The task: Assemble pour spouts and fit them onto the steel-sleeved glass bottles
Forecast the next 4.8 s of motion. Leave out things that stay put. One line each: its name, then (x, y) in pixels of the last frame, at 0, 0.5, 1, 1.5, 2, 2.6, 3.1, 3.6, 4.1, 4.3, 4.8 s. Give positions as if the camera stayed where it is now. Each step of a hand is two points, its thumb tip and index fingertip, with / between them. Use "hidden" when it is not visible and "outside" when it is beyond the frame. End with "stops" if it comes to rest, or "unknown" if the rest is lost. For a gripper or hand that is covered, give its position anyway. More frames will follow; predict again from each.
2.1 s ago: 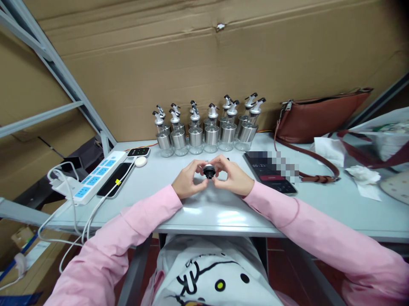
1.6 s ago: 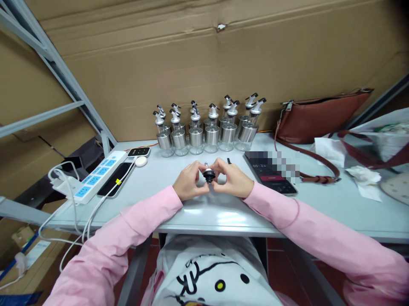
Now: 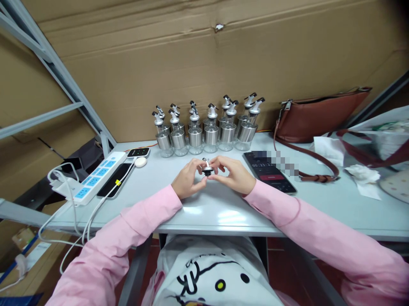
silver and black pour spout: (207, 168) (205, 168) (204, 167) (201, 171) (202, 174) (203, 174) (204, 174) (205, 176) (204, 176) (205, 178) (205, 181)
black spout lever: hidden hidden (219, 167) (210, 172) (210, 174) (206, 175) (208, 174) (210, 175) (209, 176) (209, 177) (209, 179)
left hand: (205, 178)/(208, 168) (205, 176)/(209, 166) (203, 177)/(210, 172) (196, 178)/(201, 175) (210, 180)/(202, 175) (212, 178)/(207, 173) (214, 183)/(206, 174) (215, 186)/(209, 176) (215, 187)/(208, 176) (214, 185)/(206, 179) (209, 186)/(205, 182)
right hand: (207, 177)/(214, 173) (226, 158)/(221, 156) (222, 166)/(221, 169) (215, 172)/(216, 174) (215, 172)/(213, 173) (210, 175)/(210, 171) (211, 172)/(211, 169) (212, 172)/(209, 170) (210, 175)/(209, 171) (210, 179)/(210, 173) (211, 184)/(213, 177)

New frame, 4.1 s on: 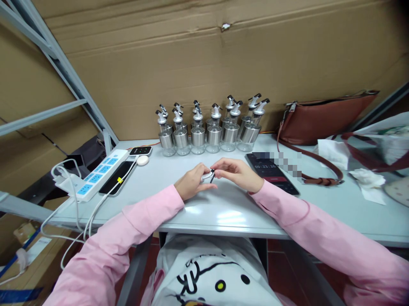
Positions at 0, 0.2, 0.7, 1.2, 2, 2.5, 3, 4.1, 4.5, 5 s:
silver and black pour spout: (207, 176) (207, 178) (207, 181) (207, 178) (207, 177) (207, 174) (238, 128) (254, 73) (262, 47) (235, 108)
steel-sleeved glass bottle: hidden hidden hidden hidden hidden hidden hidden (210, 107) (236, 83) (208, 166)
left hand: (218, 187)/(210, 176) (216, 185)/(208, 179) (212, 186)/(207, 181) (209, 182)/(208, 179) (209, 180)/(207, 173) (211, 181)/(211, 172) (213, 188)/(214, 171) unknown
right hand: (213, 175)/(212, 171) (213, 179)/(213, 173) (214, 184)/(215, 177) (213, 181)/(212, 174) (213, 178)/(211, 173) (214, 171)/(213, 170) (237, 106)/(237, 120) (213, 96)/(217, 93) (232, 56)/(245, 44) (205, 144)/(212, 141)

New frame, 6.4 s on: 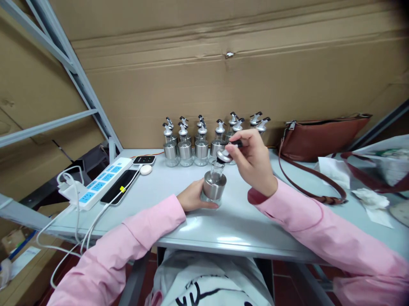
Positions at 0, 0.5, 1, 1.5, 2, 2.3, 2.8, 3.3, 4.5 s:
silver and black pour spout: (226, 153) (220, 157) (219, 161) (221, 162) (227, 151) (228, 140) (221, 129) stops
black spout lever: (235, 143) hidden hidden hidden (229, 145) (230, 133) (223, 122) stops
steel-sleeved glass bottle: (213, 186) (214, 186) (214, 187) (215, 187) (220, 176) (223, 164) (217, 150) stops
left hand: (220, 209)/(217, 187) (220, 209)/(217, 190) (221, 210)/(218, 191) (221, 209)/(218, 187) (214, 196)/(212, 179) (213, 197)/(214, 183) (213, 197)/(214, 184) (192, 161)/(190, 142) (177, 152)/(163, 132)
right hand: (227, 145)/(229, 142) (224, 148)/(216, 151) (219, 153)/(214, 156) (215, 165)/(212, 154) (222, 182)/(214, 167) (228, 165)/(218, 155) (223, 150)/(215, 142) (212, 161)/(198, 153) (245, 136)/(246, 134)

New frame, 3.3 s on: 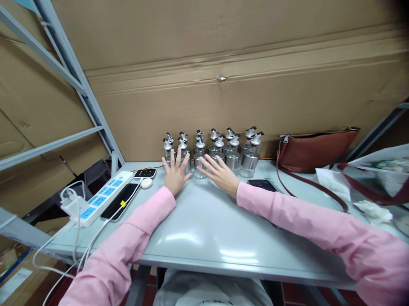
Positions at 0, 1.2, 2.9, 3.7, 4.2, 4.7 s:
steel-sleeved glass bottle: (169, 158) (170, 164) (169, 162) (189, 181) (207, 197) (213, 209)
silver pour spout: (167, 145) (167, 145) (167, 145) (189, 161) (222, 185) (217, 188)
black spout lever: (165, 139) (165, 139) (165, 139) (189, 155) (227, 179) (217, 179)
left hand: (192, 174)/(189, 156) (178, 165)/(164, 146) (177, 169)/(164, 159) unknown
right hand: (211, 174)/(198, 166) (242, 150)/(243, 146) (210, 198)/(212, 165) (192, 242)/(185, 214) (215, 188)/(214, 175) (212, 189)/(210, 186)

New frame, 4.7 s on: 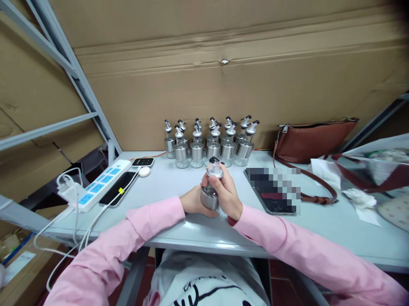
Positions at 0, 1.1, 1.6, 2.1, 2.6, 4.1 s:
steel-sleeved glass bottle: (209, 196) (209, 194) (170, 159) (168, 156) stops
silver pour spout: (215, 169) (227, 152) (223, 167) (216, 171) (214, 173) (200, 185)
black spout lever: (215, 160) hidden (222, 159) (215, 163) (211, 165) (202, 178)
black round spout stopper: hidden (230, 158) (224, 172) (218, 176) (217, 177) hidden
left hand: (218, 216)/(219, 200) (212, 216)/(216, 201) (183, 166)/(171, 158) unknown
right hand: (209, 175)/(207, 173) (232, 144)/(222, 155) (217, 162)/(221, 167) (213, 167)/(213, 167) (211, 167)/(213, 169) (200, 186)/(198, 176)

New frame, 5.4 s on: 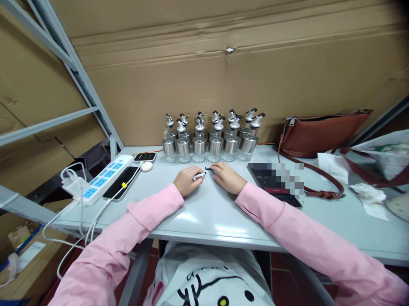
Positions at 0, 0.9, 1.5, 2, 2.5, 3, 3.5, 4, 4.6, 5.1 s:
silver pour spout: (199, 176) (202, 178) (199, 172) (198, 171) (197, 169) (205, 171) (205, 174) (203, 174) (192, 169) (187, 168)
small black spout cap: hidden hidden (209, 206) (198, 211) (205, 196) (212, 181) hidden hidden hidden hidden
black round spout stopper: hidden hidden hidden hidden hidden (208, 172) (208, 175) (207, 175) (203, 178) (195, 193)
left hand: (204, 177)/(204, 177) (207, 180)/(205, 178) (205, 173)/(202, 172) (204, 172)/(201, 172) (202, 170)/(200, 169) (202, 170)/(200, 170) (203, 173)/(200, 178) (201, 169)/(193, 180) (190, 155)/(182, 168) (189, 170)/(188, 167)
right hand: (213, 176)/(208, 169) (206, 173)/(211, 183) (205, 197)/(207, 192) (202, 211)/(196, 205) (205, 189)/(202, 192) (207, 175)/(205, 175) (207, 173)/(214, 175) (203, 179)/(214, 179) (206, 183)/(204, 188) (198, 194)/(191, 184)

